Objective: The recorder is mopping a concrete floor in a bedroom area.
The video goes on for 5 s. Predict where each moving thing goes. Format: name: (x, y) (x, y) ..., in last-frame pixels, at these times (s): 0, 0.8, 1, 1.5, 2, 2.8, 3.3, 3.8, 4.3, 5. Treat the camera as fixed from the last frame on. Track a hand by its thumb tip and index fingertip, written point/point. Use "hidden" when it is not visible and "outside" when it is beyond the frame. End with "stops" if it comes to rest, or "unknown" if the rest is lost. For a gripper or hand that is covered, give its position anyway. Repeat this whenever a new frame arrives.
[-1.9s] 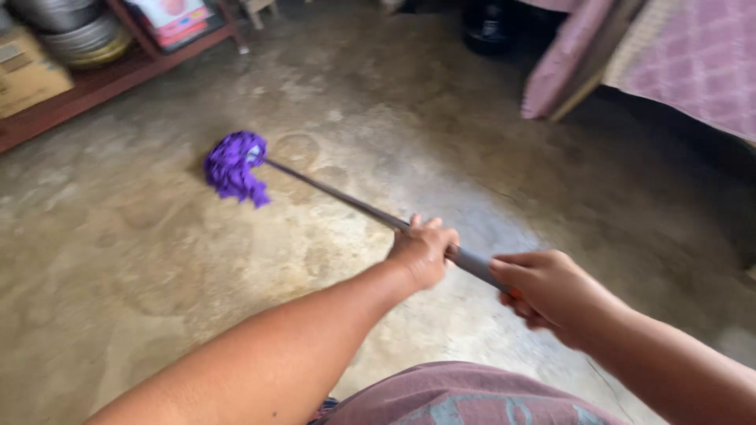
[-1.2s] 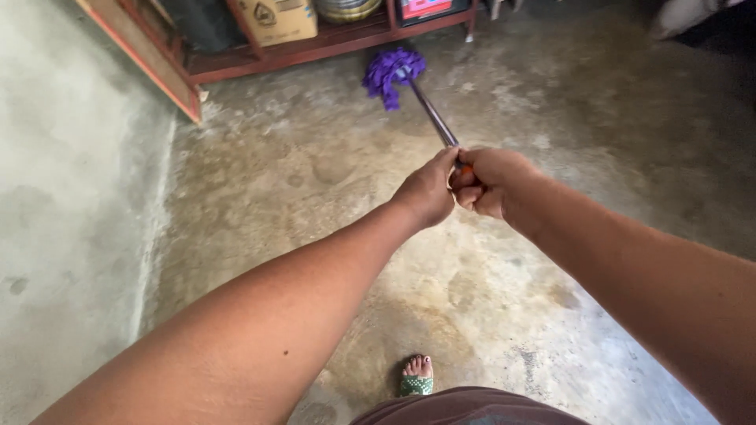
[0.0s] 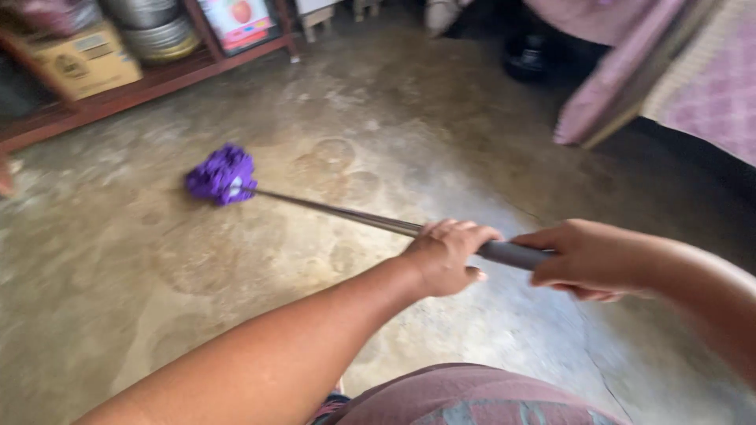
purple string mop with metal handle: (224, 177) (235, 204) (168, 180) (79, 168) (83, 188) (318, 282) (194, 210) (114, 153) (103, 160) (252, 277)
left hand: (485, 277)/(499, 236) (476, 294)/(482, 269) (362, 266)/(364, 257) (235, 250)/(235, 234) (301, 281)/(294, 266) outside (380, 336)/(373, 323) (247, 229)/(247, 223) (290, 273)/(281, 264) outside
right hand: (529, 285)/(502, 252) (542, 293)/(540, 283) (381, 270)/(383, 263) (252, 263)/(246, 235) (297, 296)/(304, 292) outside (403, 350)/(408, 347) (230, 242)/(246, 246) (275, 296)/(282, 274) outside

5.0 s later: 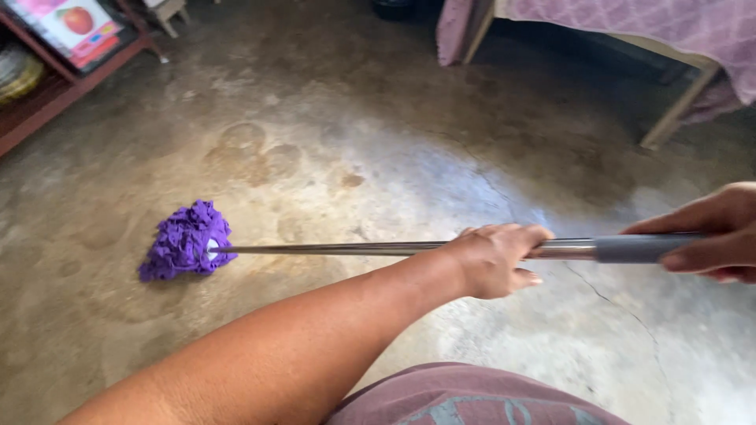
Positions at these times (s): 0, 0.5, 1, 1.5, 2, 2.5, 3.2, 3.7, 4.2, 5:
purple string mop with metal handle: (191, 242) (173, 261) outside outside outside (201, 281) (103, 313) (48, 198) (55, 151) (108, 222)
left hand: (539, 278)/(547, 241) (496, 353)/(484, 337) (214, 322)/(213, 304) (134, 332)/(136, 299) (271, 319)/(262, 286) outside outside (173, 378)/(139, 295) (88, 315)/(75, 263) (428, 416)/(459, 350)
right hand: (665, 267)/(640, 242) (598, 366)/(583, 340) (189, 349)/(206, 344) (132, 348)/(146, 327) (247, 389)/(267, 356) outside outside (194, 281)/(192, 310) (165, 180)/(174, 190) (426, 405)/(444, 370)

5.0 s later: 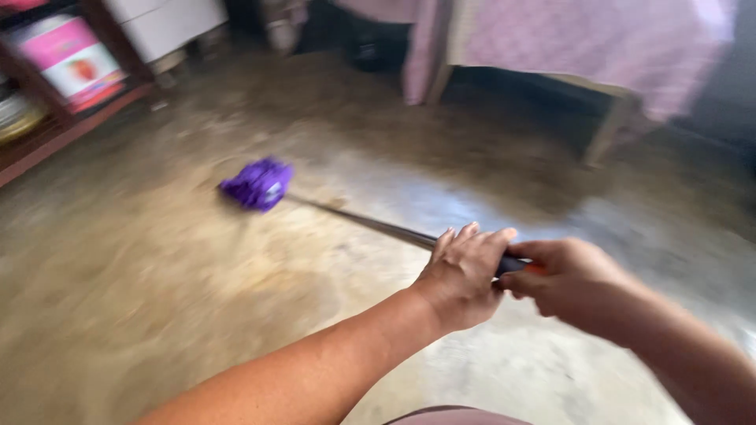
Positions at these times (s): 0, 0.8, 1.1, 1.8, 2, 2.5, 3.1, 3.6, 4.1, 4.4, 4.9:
purple string mop with metal handle: (260, 185) (426, 202) (325, 148) (216, 93) (221, 94) (340, 124) (485, 163) (420, 154) (287, 122) (260, 116) (313, 97)
left hand: (500, 283)/(511, 237) (739, 299)/(723, 283) (506, 229)/(494, 220) (325, 184)/(320, 172) (348, 184)/(339, 172) (536, 190)/(521, 177) outside (646, 189)/(632, 177) (428, 163)/(422, 154) (373, 143)/(367, 138) (433, 137)/(427, 127)
right hand: (496, 280)/(499, 265) outside (532, 202)/(517, 219) (334, 164)/(331, 177) (353, 164)/(353, 179) (578, 155)/(562, 177) outside (647, 156)/(657, 182) (426, 139)/(438, 153) (368, 130)/(381, 141) (438, 128)/(433, 128)

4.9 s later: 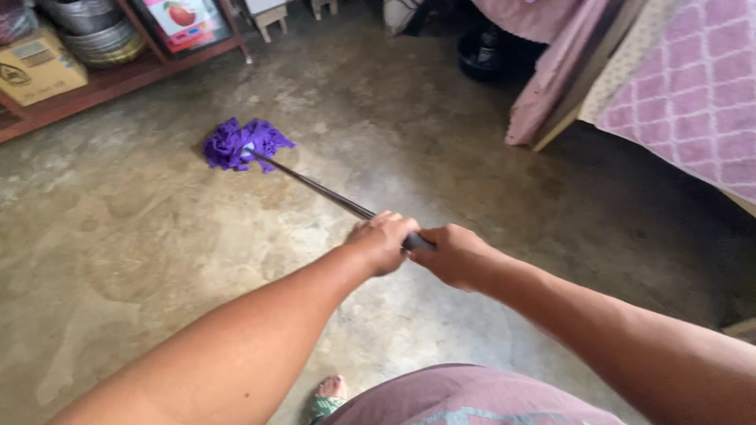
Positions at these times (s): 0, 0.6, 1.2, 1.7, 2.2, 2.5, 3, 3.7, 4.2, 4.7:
purple string mop with metal handle: (244, 144) (347, 201) (271, 167) (159, 133) (142, 121) (182, 127) (313, 176) (252, 173) (90, 162) (84, 167)
left hand: (412, 252)/(415, 233) outside/(726, 270) (481, 233)/(462, 216) (319, 165)/(315, 142) (313, 167)/(308, 150) (404, 201)/(394, 180) (689, 259)/(665, 228) (490, 212)/(483, 184) (260, 219)/(253, 198) (220, 227)/(239, 197)
right hand: (411, 253)/(415, 243) outside/(745, 287) (466, 219)/(490, 237) (313, 153)/(332, 170) (304, 162)/(317, 169) (385, 187)/(395, 205) (717, 253)/(704, 242) (506, 203)/(504, 187) (233, 220)/(266, 222) (236, 221)/(260, 227)

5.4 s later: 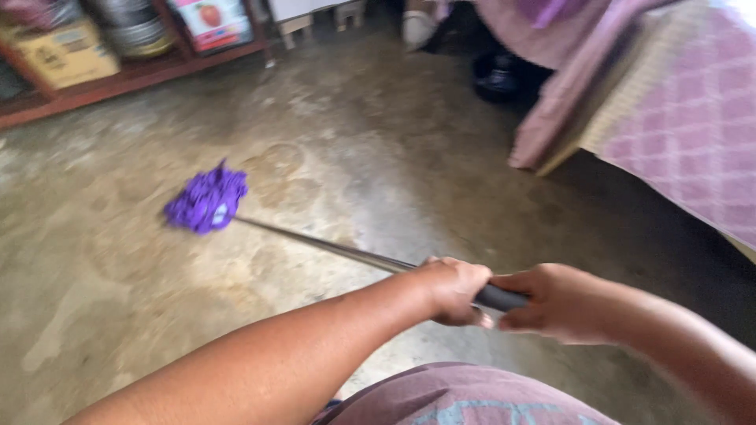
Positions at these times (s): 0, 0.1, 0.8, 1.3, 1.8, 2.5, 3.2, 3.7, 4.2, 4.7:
purple string mop with metal handle: (210, 199) (232, 227) (223, 261) (61, 191) outside (53, 216) (208, 276) (148, 203) (41, 140) (13, 154)
left hand: (487, 330)/(479, 294) (547, 352)/(538, 305) (528, 376)/(513, 339) (254, 287)/(258, 271) (161, 293)/(163, 246) (290, 301)/(303, 273) (561, 411)/(541, 381) (361, 288)/(360, 276) (171, 196)/(175, 191) (145, 222)/(149, 227)
right hand: (497, 330)/(487, 302) (579, 351)/(549, 309) (539, 356)/(532, 356) (232, 285)/(243, 303) (191, 230)/(187, 218) (320, 319)/(309, 280) outside/(668, 400) (382, 321)/(399, 309) (150, 208)/(161, 210) (125, 247)/(133, 245)

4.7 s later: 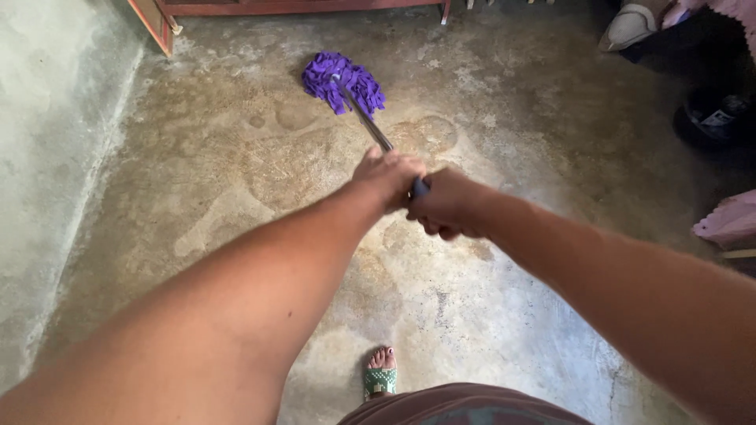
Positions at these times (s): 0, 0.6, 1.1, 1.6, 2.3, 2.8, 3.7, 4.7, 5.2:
purple string mop with metal handle: (340, 80) (411, 205) (433, 299) (316, 215) (167, 116) (210, 141) (361, 263) (165, 109) (201, 108)
left hand: (415, 189)/(411, 193) outside/(633, 417) outside (583, 380)/(561, 332) (316, 231)/(319, 194) (424, 295)/(434, 257) outside (277, 212)/(278, 171) (334, 168)/(345, 187)
right hand: (410, 217)/(417, 217) outside outside (595, 398)/(583, 361) (307, 229)/(303, 228) (450, 283)/(436, 273) outside (275, 187)/(281, 205) (340, 215)/(353, 219)

